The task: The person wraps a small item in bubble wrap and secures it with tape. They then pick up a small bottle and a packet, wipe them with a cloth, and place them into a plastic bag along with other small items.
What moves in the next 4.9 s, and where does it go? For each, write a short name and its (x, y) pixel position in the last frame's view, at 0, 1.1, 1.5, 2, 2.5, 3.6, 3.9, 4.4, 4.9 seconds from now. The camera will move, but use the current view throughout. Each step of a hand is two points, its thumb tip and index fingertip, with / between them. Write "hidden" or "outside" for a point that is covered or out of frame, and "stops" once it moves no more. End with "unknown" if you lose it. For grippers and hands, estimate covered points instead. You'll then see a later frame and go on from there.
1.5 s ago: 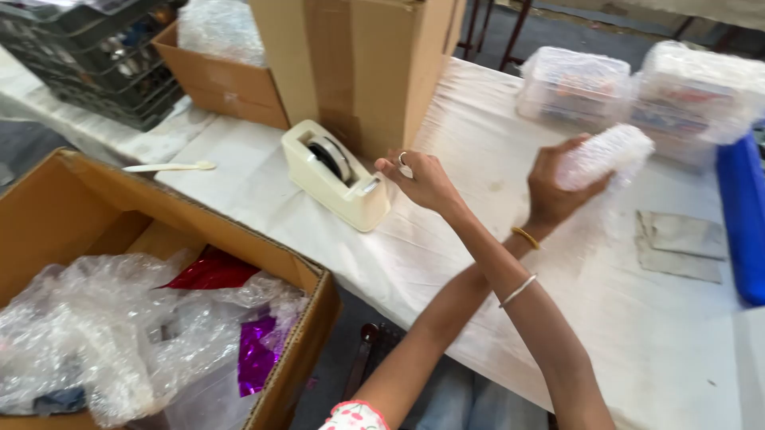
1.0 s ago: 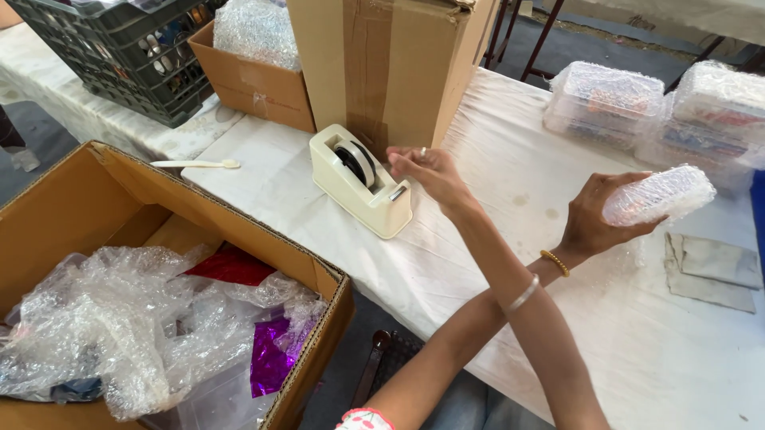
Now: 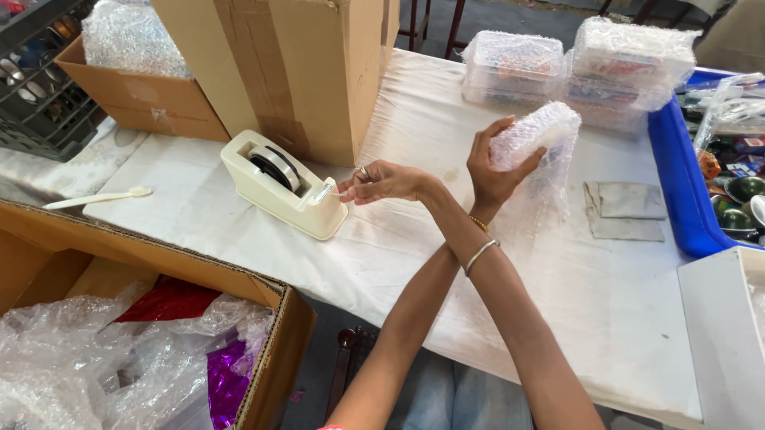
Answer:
bubble-wrapped plastic container: (538, 149) (528, 142) (529, 143) (547, 151) (538, 149) (565, 156) stops
left hand: (542, 151)/(512, 120) (529, 143)/(500, 120) (532, 147)/(502, 122) (554, 159)/(524, 127) (543, 153)/(512, 128) (573, 162)/(545, 132) (572, 162)/(545, 132) (571, 170)/(550, 133) (573, 173)/(551, 135)
right hand: (352, 193)/(366, 198) (354, 186)/(362, 190) (349, 188)/(359, 194) (348, 202)/(355, 209) (354, 183)/(358, 193) (624, 150)/(615, 156) (596, 155)/(584, 168) (586, 155)/(574, 172) (571, 161)/(595, 164)

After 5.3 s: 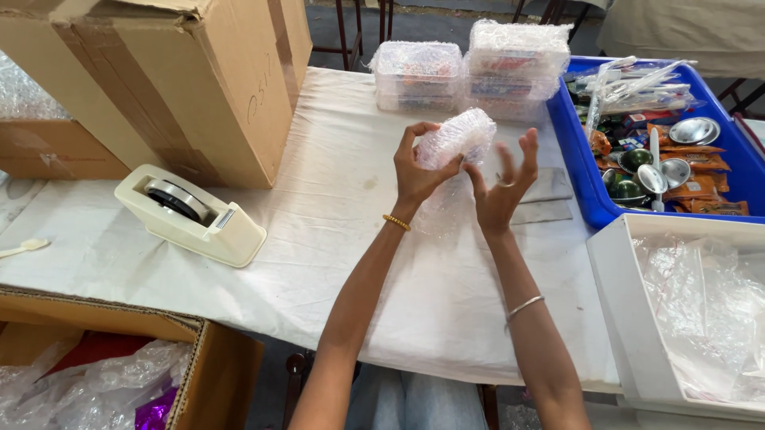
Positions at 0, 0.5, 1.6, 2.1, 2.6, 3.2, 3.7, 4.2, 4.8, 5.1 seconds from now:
bubble-wrapped plastic container: (455, 148) (459, 152) (446, 143) (429, 139) (456, 146) (453, 138) (453, 136) (429, 137) stops
left hand: (462, 158)/(438, 127) (467, 164)/(443, 133) (447, 157)/(418, 116) (436, 159)/(398, 125) (455, 172)/(424, 135) (455, 163)/(417, 126) (453, 163)/(412, 131) (433, 156)/(386, 130) (436, 160)/(392, 130) (437, 159)/(393, 126)
right hand: (461, 164)/(501, 142) (470, 165)/(467, 131) (460, 177)/(465, 152) (352, 194)/(349, 187) (220, 186)/(241, 200) (261, 211)/(275, 222) (343, 187)/(342, 194) (479, 139)/(476, 144) (438, 121)/(441, 134) (439, 124)/(448, 144)

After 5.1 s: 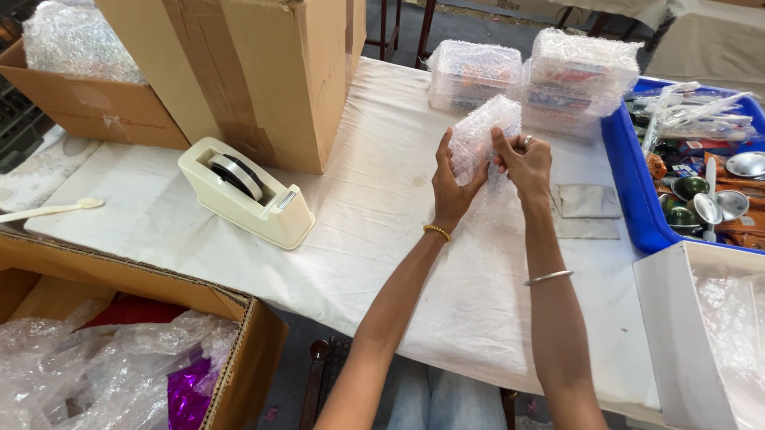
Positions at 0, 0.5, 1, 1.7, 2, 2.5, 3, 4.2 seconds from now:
bubble-wrapped plastic container: (483, 142) (496, 143) (453, 154) (526, 160) (505, 154) (510, 168) (501, 161) (494, 170)
left hand: (488, 165)/(448, 128) (494, 169)/(459, 128) (437, 151)/(404, 139) (501, 184)/(469, 128) (494, 176)/(475, 118) (510, 168)/(511, 124) (483, 163)/(487, 109) (485, 169)/(499, 124)
right hand: (494, 130)/(499, 152) (498, 151)/(540, 156) (537, 169)/(531, 163) (558, 169)/(593, 150) (525, 164)/(555, 137) (575, 119)/(589, 110) (534, 198)/(547, 133) (531, 137)/(533, 137)

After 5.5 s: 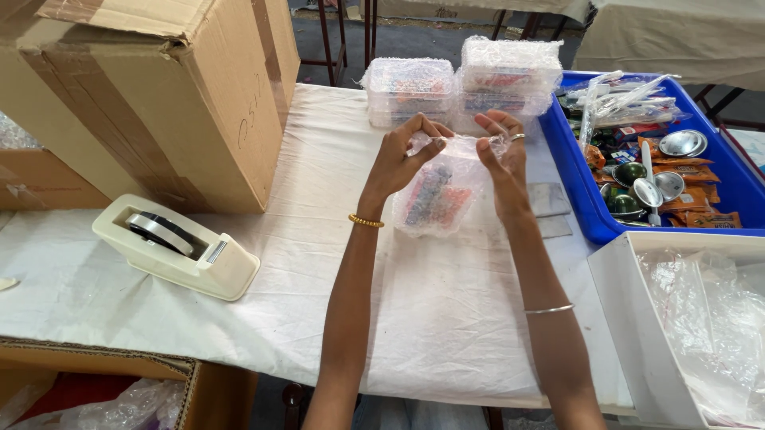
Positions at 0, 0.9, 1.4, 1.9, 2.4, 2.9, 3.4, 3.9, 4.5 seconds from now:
left hand: (447, 142)/(437, 143) (442, 155)/(439, 148) (440, 152)/(436, 148) (458, 147)/(451, 145) (448, 175)/(440, 125) (452, 162)/(444, 145) (454, 155)/(440, 149) (453, 158)/(443, 154) (436, 160)/(437, 138)
right hand: (476, 145)/(492, 115) (458, 155)/(461, 152) (452, 163)/(456, 153) (451, 159)/(456, 139) (457, 155)/(463, 151) (485, 174)/(493, 125) (474, 153)/(475, 153) (453, 162)/(452, 145) (466, 156)/(466, 145)

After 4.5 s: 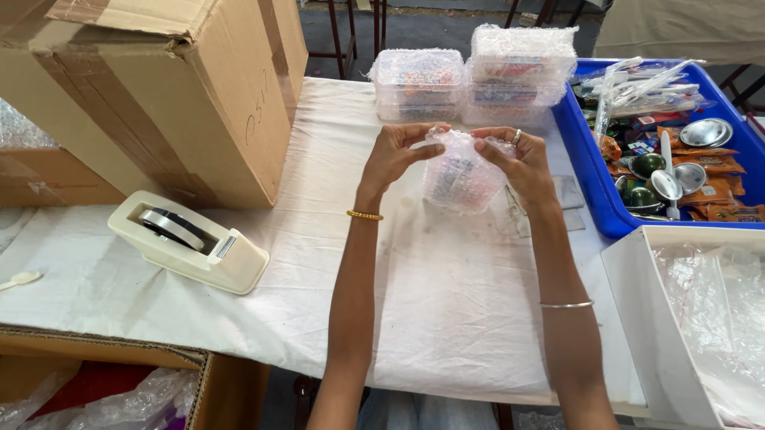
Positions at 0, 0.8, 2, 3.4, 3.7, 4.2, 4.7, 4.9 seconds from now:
bubble-wrapped plastic container: (464, 172) (469, 175) (464, 172) (473, 171) (487, 168) (472, 164) (487, 163) (483, 165)
left hand: (445, 152)/(445, 129) (468, 142)/(469, 131) (455, 127)/(451, 112) (468, 146)/(463, 142) (478, 144)/(473, 140) (466, 139)/(461, 137) (479, 140)/(474, 137) (476, 141)/(472, 139)
right hand: (476, 146)/(475, 136) (476, 146)/(478, 136) (464, 160)/(477, 150) (282, 255)/(285, 225) (201, 251)/(233, 252) (198, 232)/(205, 240) (241, 265)/(260, 271) (250, 257)/(266, 261)

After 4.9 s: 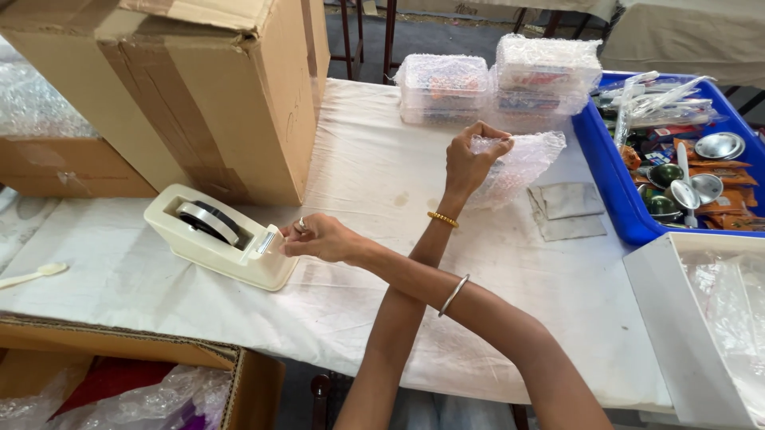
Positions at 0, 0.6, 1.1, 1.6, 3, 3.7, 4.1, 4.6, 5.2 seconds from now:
bubble-wrapped plastic container: (514, 165) (489, 180) (495, 175) (493, 179) (510, 186) (498, 189) (501, 191) (508, 187) (509, 194)
left hand: (509, 141)/(504, 140) (494, 157)/(495, 152) (491, 156)/(491, 152) (491, 158)/(490, 154) (502, 170)/(501, 165) (494, 175)/(495, 169) (497, 175)/(496, 168) (500, 173)/(499, 166) (501, 180)/(500, 174)
right hand: (286, 248)/(301, 252) (513, 155)/(507, 165) (518, 171)/(537, 168) (521, 161)/(528, 156) (542, 171)/(545, 164) (511, 209)/(524, 193) (504, 199)/(504, 173) (509, 187)/(512, 159) (513, 181)/(523, 169)

